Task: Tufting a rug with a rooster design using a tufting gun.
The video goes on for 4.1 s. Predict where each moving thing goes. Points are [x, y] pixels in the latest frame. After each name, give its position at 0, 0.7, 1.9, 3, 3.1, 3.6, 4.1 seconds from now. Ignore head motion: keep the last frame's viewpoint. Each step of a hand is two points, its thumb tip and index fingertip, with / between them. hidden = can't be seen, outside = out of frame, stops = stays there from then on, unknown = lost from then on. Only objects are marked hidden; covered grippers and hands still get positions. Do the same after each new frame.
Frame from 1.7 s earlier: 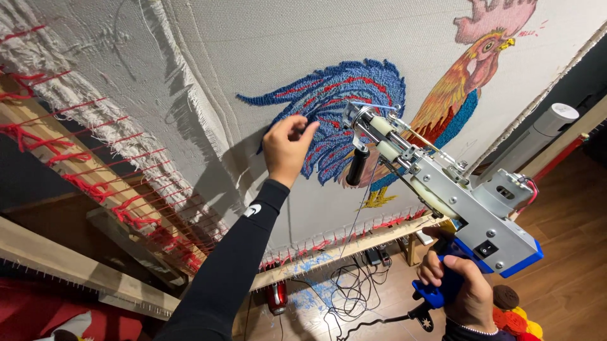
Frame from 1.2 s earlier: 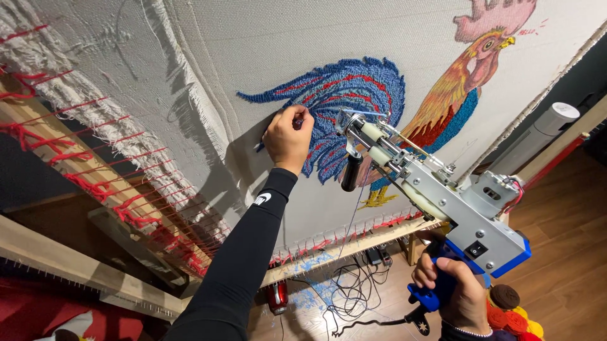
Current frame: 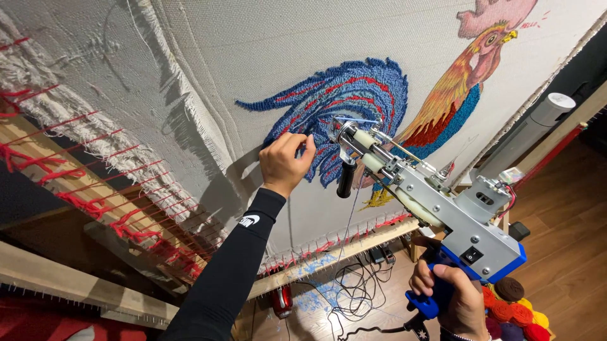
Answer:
silver and blue tufting gun: [432, 207] [433, 201] [429, 189] [387, 175] [387, 175] [426, 189] [433, 193]
left hand: [311, 138]/[307, 141] [358, 169]/[360, 164] [362, 167]/[357, 168] [339, 143]/[333, 150] [340, 141]/[336, 147] [358, 153]/[358, 158] [363, 158]/[363, 169]
right hand: [439, 267]/[433, 279] [440, 264]/[431, 267] [435, 251]/[424, 250] [387, 225]/[377, 220] [390, 225]/[380, 219] [430, 247]/[418, 235] [439, 252]/[428, 256]

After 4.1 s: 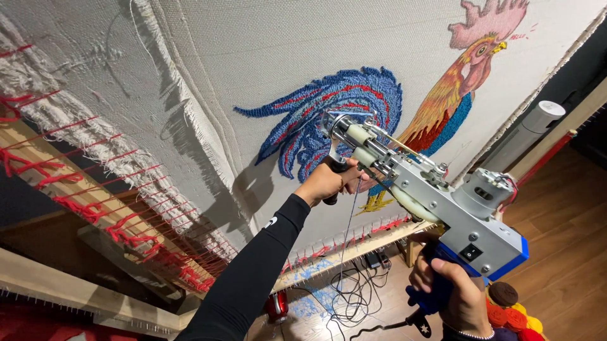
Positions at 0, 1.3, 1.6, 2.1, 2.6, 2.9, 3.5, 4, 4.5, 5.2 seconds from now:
silver and blue tufting gun: [432, 203] [392, 181] [387, 177] [403, 180] [447, 203] [465, 210] [458, 215] [444, 214] [437, 211] [438, 204]
left hand: [361, 168]/[361, 178] [338, 155]/[337, 161] [338, 150]/[335, 159] [346, 151]/[348, 145] [370, 167]/[372, 168] [355, 154]/[348, 141] [313, 118]/[309, 118] [345, 173]/[337, 156] [358, 182]/[359, 180] [360, 181]/[359, 183]
right hand: [438, 263]/[428, 266] [392, 238]/[375, 224] [386, 235]/[373, 227] [401, 238]/[382, 222] [450, 271]/[436, 271] [466, 277]/[446, 274] [465, 284]/[440, 254] [452, 280]/[445, 293] [451, 277]/[429, 260] [448, 268]/[433, 264]

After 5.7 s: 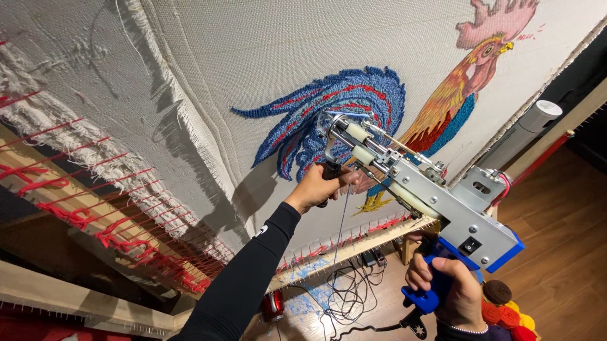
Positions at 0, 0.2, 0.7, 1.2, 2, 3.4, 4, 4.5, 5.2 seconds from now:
silver and blue tufting gun: [430, 198] [420, 193] [390, 184] [395, 177] [457, 202] [398, 177] [403, 176] [392, 184] [407, 173]
left hand: [353, 176]/[354, 178] [349, 169]/[350, 169] [327, 150]/[325, 155] [325, 146]/[321, 156] [371, 167]/[373, 165] [335, 152]/[334, 154] [333, 145]/[335, 144] [336, 146]/[338, 149] [339, 136]/[338, 143]
right hand: [440, 261]/[414, 239] [426, 257]/[403, 234] [389, 236]/[373, 229] [393, 229]/[374, 222] [463, 267]/[429, 243] [398, 234]/[377, 222] [402, 233]/[383, 223] [390, 239]/[378, 230] [401, 232]/[386, 225]

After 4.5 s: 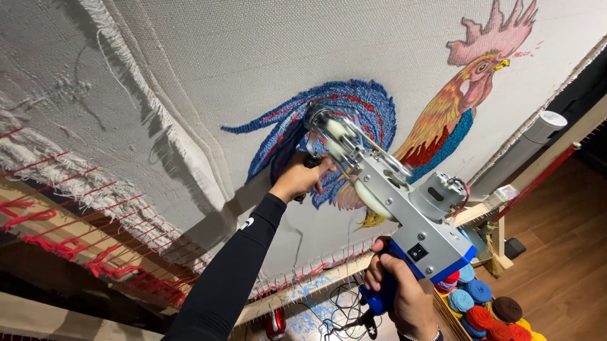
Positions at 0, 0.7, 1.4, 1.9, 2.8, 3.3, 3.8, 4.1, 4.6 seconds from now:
silver and blue tufting gun: [388, 200] [403, 189] [457, 207] [453, 213] [437, 213] [428, 206] [397, 194] [398, 193] [411, 198]
left hand: [331, 161]/[334, 164] [334, 152]/[334, 158] [371, 174]/[375, 170] [370, 182]/[371, 181] [356, 188]/[359, 185] [349, 181]/[352, 182] [330, 164]/[333, 162] [334, 160]/[337, 160] [336, 169]/[341, 148]
right hand: [386, 257]/[374, 248] [397, 250]/[382, 243] [460, 283]/[425, 254] [461, 286]/[428, 257] [446, 284]/[416, 255] [434, 276]/[404, 249] [393, 258]/[376, 244] [393, 256]/[379, 246] [411, 264]/[387, 239]

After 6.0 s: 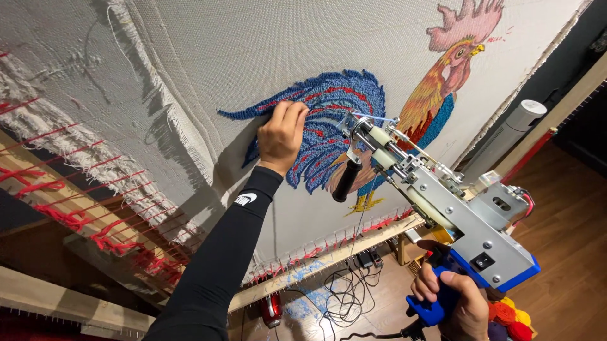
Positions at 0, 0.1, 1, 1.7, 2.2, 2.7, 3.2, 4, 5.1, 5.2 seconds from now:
silver and blue tufting gun: [445, 207] [447, 210] [436, 210] [430, 202] [429, 195] [428, 190] [427, 187] [388, 167] [437, 182] [442, 183]
left hand: [305, 111]/[303, 108] [304, 114]/[301, 112] [305, 103]/[289, 106] [351, 174]/[352, 159] [351, 171]/[356, 169] [351, 177]/[349, 180] [348, 180]/[343, 182] [315, 144]/[311, 155] [358, 158]/[363, 156] [362, 159]/[367, 168]
right hand: [447, 275]/[430, 268] [449, 278]/[429, 260] [440, 280]/[421, 270] [437, 270]/[415, 257] [436, 263]/[426, 271] [436, 256]/[418, 252] [435, 253]/[405, 226] [375, 221]/[365, 216] [438, 249]/[408, 225] [442, 251]/[412, 227]

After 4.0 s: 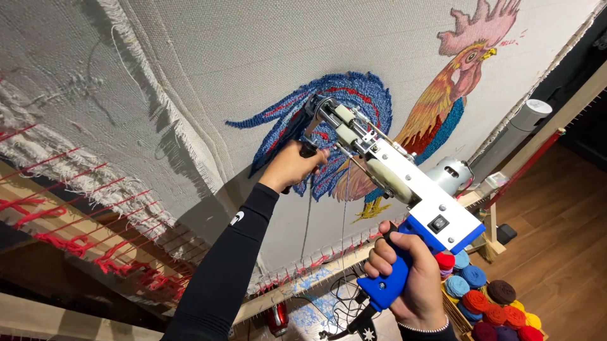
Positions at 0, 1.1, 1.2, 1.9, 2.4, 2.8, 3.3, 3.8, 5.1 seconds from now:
silver and blue tufting gun: [406, 178] [456, 192] [461, 194] [465, 201] [452, 200] [442, 200] [415, 190] [390, 193] [459, 211]
left hand: [328, 154]/[323, 164] [371, 167]/[375, 164] [376, 168]/[379, 176] [375, 175]/[377, 183] [361, 181]/[366, 186] [355, 185]/[357, 190] [349, 165]/[350, 167] [334, 155]/[336, 157] [378, 178]/[379, 181]
right hand: [395, 235]/[384, 230] [462, 263]/[428, 238] [466, 265]/[431, 239] [467, 272]/[434, 244] [458, 271]/[427, 243] [451, 269]/[420, 244] [418, 254]/[398, 232] [389, 249]/[379, 239] [462, 283]/[446, 284]

